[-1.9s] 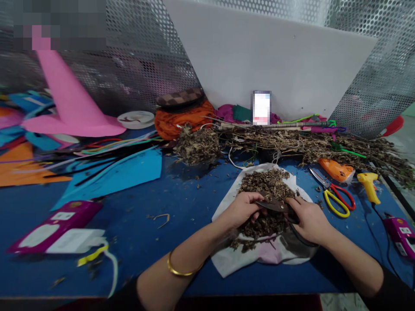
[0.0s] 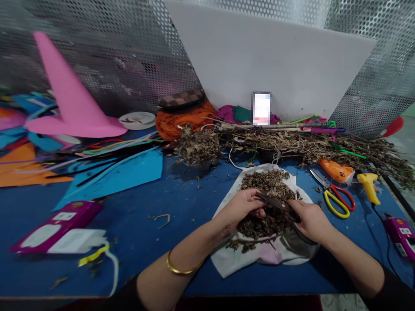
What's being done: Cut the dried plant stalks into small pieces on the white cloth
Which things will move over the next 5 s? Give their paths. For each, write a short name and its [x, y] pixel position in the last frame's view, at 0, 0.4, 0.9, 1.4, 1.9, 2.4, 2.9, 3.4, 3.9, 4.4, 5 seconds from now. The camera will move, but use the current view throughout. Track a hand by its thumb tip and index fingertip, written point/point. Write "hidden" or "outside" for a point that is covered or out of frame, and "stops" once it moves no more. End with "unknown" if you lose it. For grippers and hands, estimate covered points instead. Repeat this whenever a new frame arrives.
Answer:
black scissors: [287, 210] [289, 201] [285, 212] [285, 208] stops
pair of bamboo sticks with pipe cleaners: [276, 127] [276, 127] [276, 127] [276, 127] [276, 127] [276, 127] [276, 127] [276, 127] [278, 128] [276, 118] [238, 70]
left hand: [269, 203]/[268, 200] [265, 201]/[267, 205] [248, 180]/[245, 187] [242, 177]/[241, 181] [246, 180]/[244, 185] [248, 180]/[246, 186] [248, 179]/[245, 186] [250, 180]/[248, 185] [292, 130]/[290, 128] [287, 123]/[287, 122] [252, 81]/[251, 77]
right hand: [292, 218]/[286, 207] [288, 213]/[292, 192] [289, 227]/[287, 198] [317, 195]/[315, 189] [343, 154]/[339, 154] [327, 147]/[325, 145] [319, 148]/[317, 150] [327, 157]/[326, 156] [349, 164]/[346, 163] [353, 182]/[345, 180] [336, 221]/[331, 211]

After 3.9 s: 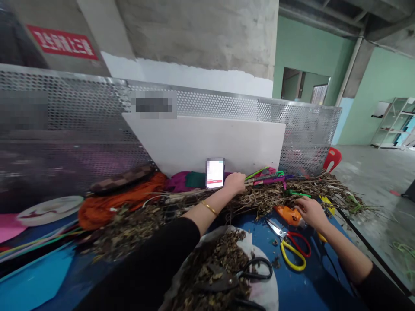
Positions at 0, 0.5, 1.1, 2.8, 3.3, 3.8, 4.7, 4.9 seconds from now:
pair of bamboo sticks with pipe cleaners: [230, 187] [228, 178] [163, 170] outside outside stops
left hand: [244, 185]/[244, 184] [239, 180]/[241, 178] [185, 169]/[187, 164] [84, 238]/[82, 228] [106, 219]/[117, 213] [119, 235]/[127, 228] [106, 264]/[113, 262] [87, 257]/[99, 246]
right hand: [297, 206]/[296, 206] [297, 227]/[293, 225] [295, 278]/[291, 266] unknown

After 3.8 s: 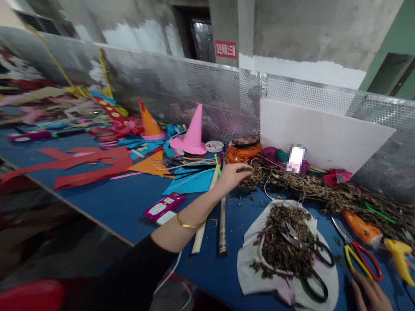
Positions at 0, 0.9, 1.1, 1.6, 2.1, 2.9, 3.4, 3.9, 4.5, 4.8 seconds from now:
black scissors: [305, 251] [305, 251] [305, 251] [305, 251] [305, 251] [305, 251] [315, 255] [322, 269] [320, 269] [314, 268]
left hand: [252, 173]/[253, 171] [237, 185]/[237, 186] [228, 177]/[231, 174] [229, 172]/[232, 172] [244, 164]/[243, 164] [276, 199]/[275, 198] [293, 246]/[295, 240] unknown
right hand: [350, 287]/[349, 273] [316, 274]/[317, 253] [316, 272]/[317, 253] [314, 271]/[316, 251] [314, 271]/[315, 250] [316, 274]/[313, 246] [314, 272]/[312, 242] [334, 288]/[329, 266] [318, 284]/[319, 257] [311, 279]/[310, 259]

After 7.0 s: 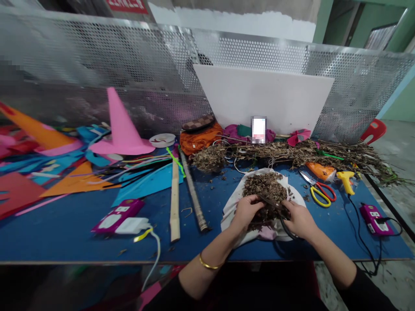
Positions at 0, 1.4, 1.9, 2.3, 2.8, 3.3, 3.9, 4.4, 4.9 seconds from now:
left hand: [266, 204]/[267, 201] [266, 203]/[263, 200] [260, 195]/[258, 190] [262, 198]/[260, 194] [265, 204]/[263, 196] [263, 201]/[259, 197] [263, 201]/[261, 196] [266, 201]/[262, 197] [270, 199]/[265, 195]
right hand: [283, 217]/[280, 207] [281, 218]/[279, 205] [284, 216]/[285, 200] [279, 223]/[284, 203] [277, 221]/[281, 203] [282, 219]/[280, 211] [280, 218]/[281, 208] stops

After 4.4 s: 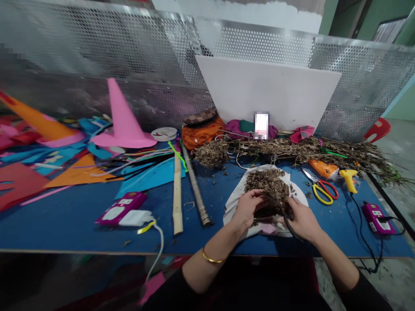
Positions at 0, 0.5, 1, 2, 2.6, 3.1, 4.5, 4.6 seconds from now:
black scissors: [283, 211] [287, 209] [285, 206] [284, 209] [288, 204] stops
left hand: [268, 197]/[264, 193] [272, 195]/[268, 192] [271, 196]/[267, 193] [270, 198]/[265, 194] [260, 197]/[265, 194] [287, 187]/[286, 185] [304, 154]/[307, 153] [303, 155]/[305, 154]
right hand: [280, 218]/[283, 203] [283, 214]/[285, 204] [285, 213]/[286, 202] [281, 216]/[284, 202] [288, 209]/[292, 192] [249, 244]/[246, 222] [342, 150]/[344, 147] [338, 151]/[340, 147]

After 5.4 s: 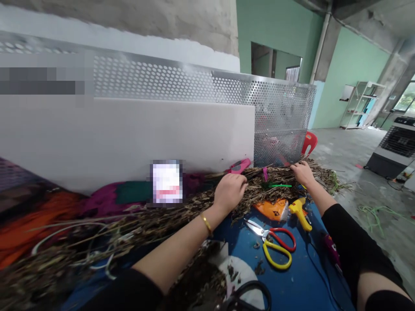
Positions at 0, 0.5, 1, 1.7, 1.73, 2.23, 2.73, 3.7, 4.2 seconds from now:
long dried leafy stalk: [250, 180] [250, 175] [249, 173] [240, 177] [240, 177] [237, 179] [231, 185] outside hidden
left hand: [247, 185]/[247, 184] [235, 171]/[235, 171] [235, 174]/[237, 169] [234, 178]/[235, 180] [234, 178]/[235, 180] [236, 179]/[236, 180] [232, 183]/[234, 167] outside/[183, 298] outside
right hand: [295, 170]/[291, 170] [296, 174]/[293, 175] [297, 175]/[297, 170] [304, 177]/[302, 179] [305, 177]/[303, 179] [305, 175]/[302, 176] [298, 185]/[293, 184] outside/[206, 295] [232, 284]/[235, 292]

